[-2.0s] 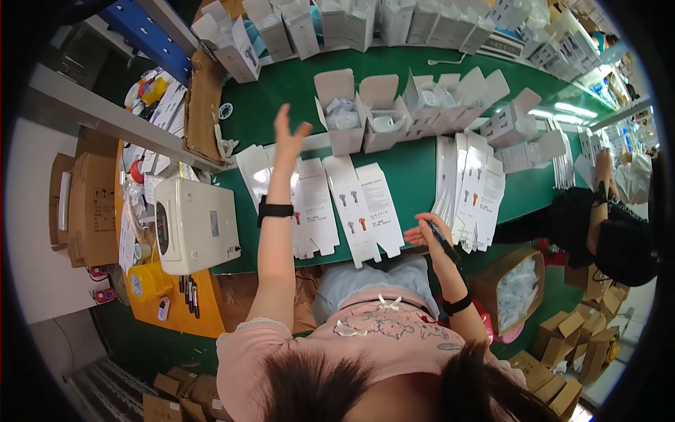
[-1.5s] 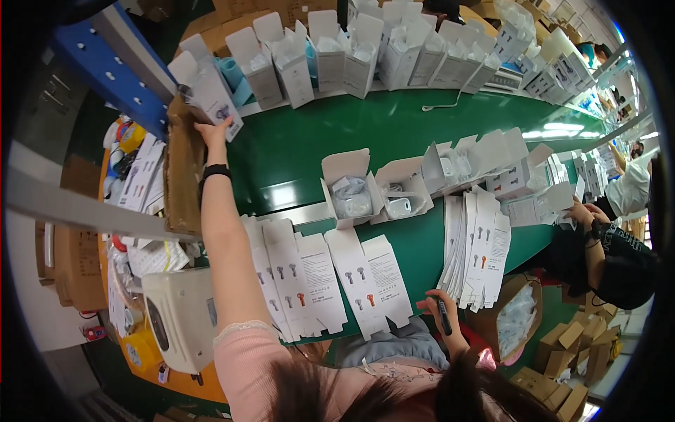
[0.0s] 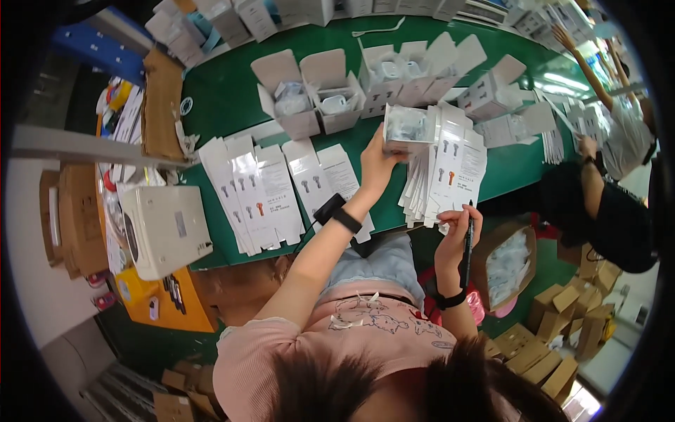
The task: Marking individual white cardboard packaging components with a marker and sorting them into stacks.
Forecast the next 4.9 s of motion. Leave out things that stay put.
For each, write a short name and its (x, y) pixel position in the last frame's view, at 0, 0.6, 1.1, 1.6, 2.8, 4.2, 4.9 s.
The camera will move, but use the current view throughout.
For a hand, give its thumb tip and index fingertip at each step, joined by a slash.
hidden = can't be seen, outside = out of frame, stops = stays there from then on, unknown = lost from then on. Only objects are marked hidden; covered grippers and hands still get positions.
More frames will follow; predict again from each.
black marker: (468, 241) (370, 189) (360, 186) (361, 219) (382, 205) (360, 192) (359, 231)
flat white printed carton: (323, 181) (323, 181) (323, 181) (323, 181) (326, 184) (242, 212) (242, 212)
left hand: (401, 158)/(391, 132) (330, 236)/(319, 216) (329, 239)/(318, 221) (325, 236)/(316, 221) (323, 228)/(315, 214) (330, 253)/(321, 241) (328, 245)/(323, 241)
right hand: (465, 212)/(461, 206) (335, 185)/(336, 183) (330, 185)/(335, 187) (333, 222)/(337, 222) (349, 198)/(350, 201) (329, 188)/(333, 189) (333, 229)/(337, 227)

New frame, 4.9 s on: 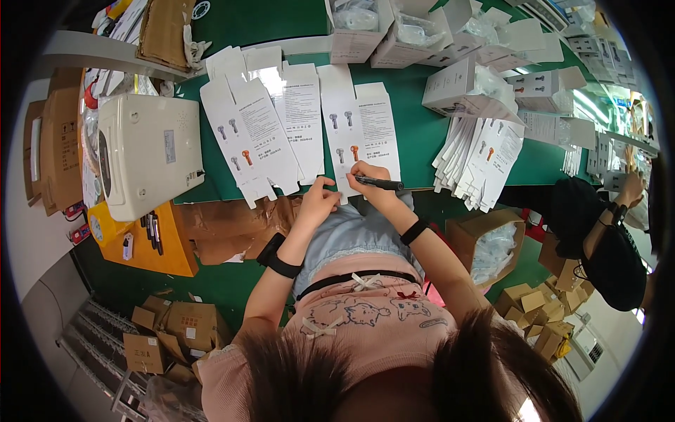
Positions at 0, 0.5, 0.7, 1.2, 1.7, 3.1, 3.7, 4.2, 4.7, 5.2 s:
black marker: (380, 184) (424, 178) (428, 178) (433, 182) (345, 154) (426, 224) (520, 215) (498, 169) (512, 184) (533, 30)
flat white printed carton: (249, 137) (249, 137) (249, 137) (211, 144) hidden hidden hidden hidden hidden hidden
flat white printed carton: (359, 127) (366, 144) (368, 146) (356, 154) hidden hidden hidden hidden hidden hidden
stack of flat white cartons: (293, 116) (293, 116) (293, 116) (293, 116) (222, 110) (295, 106) (489, 167) (471, 133) (496, 151) (504, 153)
left hand: (340, 192)/(334, 187) (348, 202)/(348, 204) (317, 187)/(310, 179) (208, 182)/(188, 169) (195, 158)/(169, 143) (309, 191)/(270, 137) (493, 174)/(484, 138) (463, 138)/(454, 104) (501, 174)/(505, 147) outside
right hand: (351, 176)/(356, 175) (407, 159)/(414, 149) (402, 165)/(409, 153) (398, 167)/(404, 152) (324, 139)/(333, 124) (398, 206)/(425, 169) (523, 192)/(533, 191) (503, 155)/(512, 154) (518, 165)/(528, 159) (528, 17)/(532, 19)

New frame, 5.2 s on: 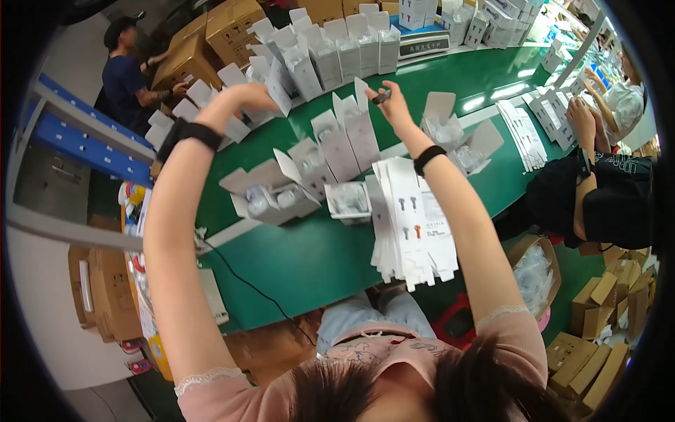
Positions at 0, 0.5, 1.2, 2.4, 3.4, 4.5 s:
black marker: (381, 97) (388, 131) (393, 147) (437, 221) (462, 281) (502, 145)
stack of flat white cartons: (417, 219) (417, 219) (417, 219) (407, 224) (424, 273) (484, 151)
stack of flat white cartons: (382, 227) (382, 227) (382, 227) (398, 227) (413, 271) (481, 149)
open white product box: (335, 148) (326, 153) (334, 162) stops
open white product box: (360, 131) (351, 133) (361, 146) (356, 151) stops
left hand: (274, 113)/(263, 107) (326, 140)/(331, 136) (333, 148)/(338, 140) (385, 232)/(354, 233) (411, 294)/(399, 271) (479, 161)/(472, 156)
right hand: (365, 94)/(377, 87) (365, 121)/(367, 117) (376, 138)/(383, 128) (427, 219)/(440, 210) (447, 280)/(461, 266) (502, 149)/(515, 145)

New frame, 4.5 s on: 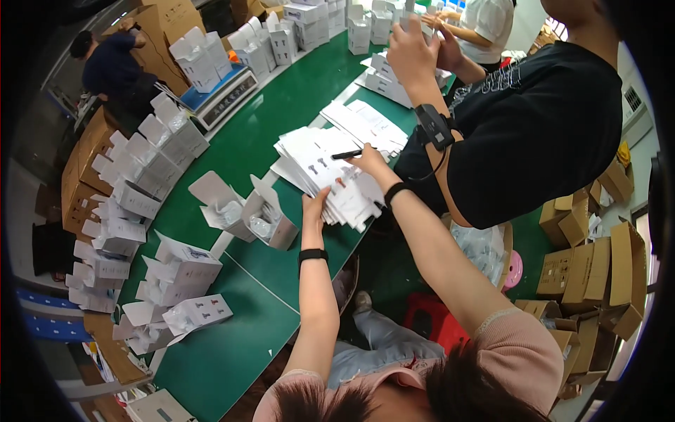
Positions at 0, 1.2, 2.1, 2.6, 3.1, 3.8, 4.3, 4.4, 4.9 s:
black marker: (347, 155) outside outside (452, 381) (448, 380) (440, 383) (435, 385) (434, 386) (471, 410)
stack of flat white cartons: (322, 176) (339, 185) stops
stack of flat white cartons: hidden outside outside outside (451, 420) (453, 421) outside outside outside
left hand: (327, 189)/(323, 185) (346, 339)/(343, 338) outside (445, 391)/(443, 387) (437, 393)/(436, 389) (424, 388)/(424, 384) (426, 393)/(426, 389) (426, 395)/(426, 391) (465, 421)/(465, 415)
right hand: (346, 162)/(365, 144) outside outside outside outside outside outside outside outside

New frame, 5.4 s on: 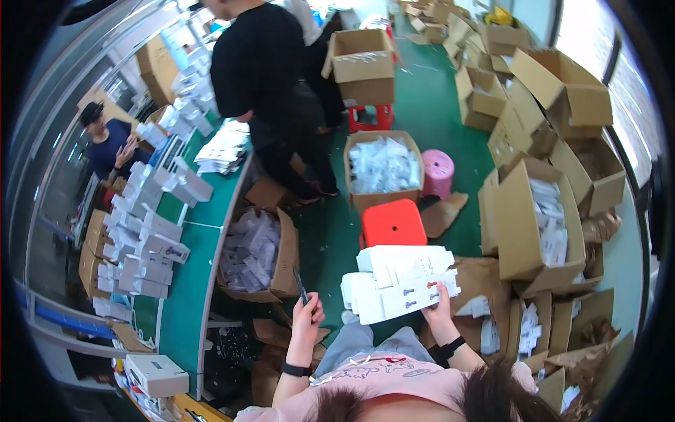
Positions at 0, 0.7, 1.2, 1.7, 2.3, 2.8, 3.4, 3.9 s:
black marker: (302, 288) (214, 345) (189, 349) (195, 326) (192, 323) (178, 315) (181, 282) (180, 278)
stack of flat white cartons: (401, 283) (240, 277) (197, 288) (184, 292) (180, 295) (187, 294) (171, 294) (190, 297)
left hand: (315, 298)/(317, 296) (218, 339)/(218, 338) (192, 341)/(193, 342) (200, 319)/(201, 323) (197, 315)/(197, 316) (183, 311)/(183, 311) (192, 290)/(192, 292) (204, 308)/(201, 312)
right hand: (441, 286)/(435, 282) (257, 245)/(256, 248) (207, 268)/(210, 270) (199, 279)/(206, 283) (185, 287)/(175, 281) (193, 291)/(199, 277) (185, 289)/(176, 288) (176, 285)/(176, 284)

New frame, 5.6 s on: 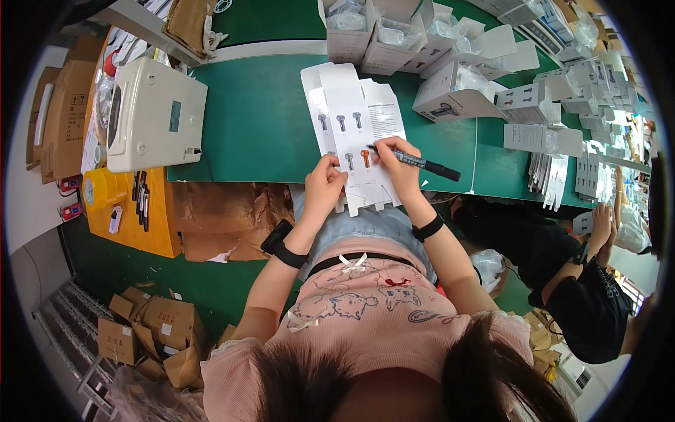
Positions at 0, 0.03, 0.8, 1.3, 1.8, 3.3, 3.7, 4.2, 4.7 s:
black marker: (420, 162) (417, 160) (406, 144) (421, 148) (405, 187) (403, 172) (421, 158) (437, 161) (402, 136)
flat white printed carton: (364, 132) (364, 132) (362, 128) (363, 129) (366, 132) (359, 127) (359, 125) (258, 124) (257, 127)
left hand: (346, 175)/(340, 166) (345, 175)/(340, 166) (345, 176)/(340, 167) (346, 175)/(341, 167) (346, 173)/(341, 167) (342, 164)/(338, 153) (341, 163)/(337, 152) (236, 157)/(230, 146) (339, 174)/(328, 168)
right hand: (378, 145)/(379, 145) (377, 141)/(378, 142) (367, 130)/(372, 132) (381, 131)/(381, 135) (366, 180)/(368, 182) (359, 168)/(367, 170) (386, 152)/(387, 156) (413, 133)/(411, 132) (356, 127)/(360, 129)

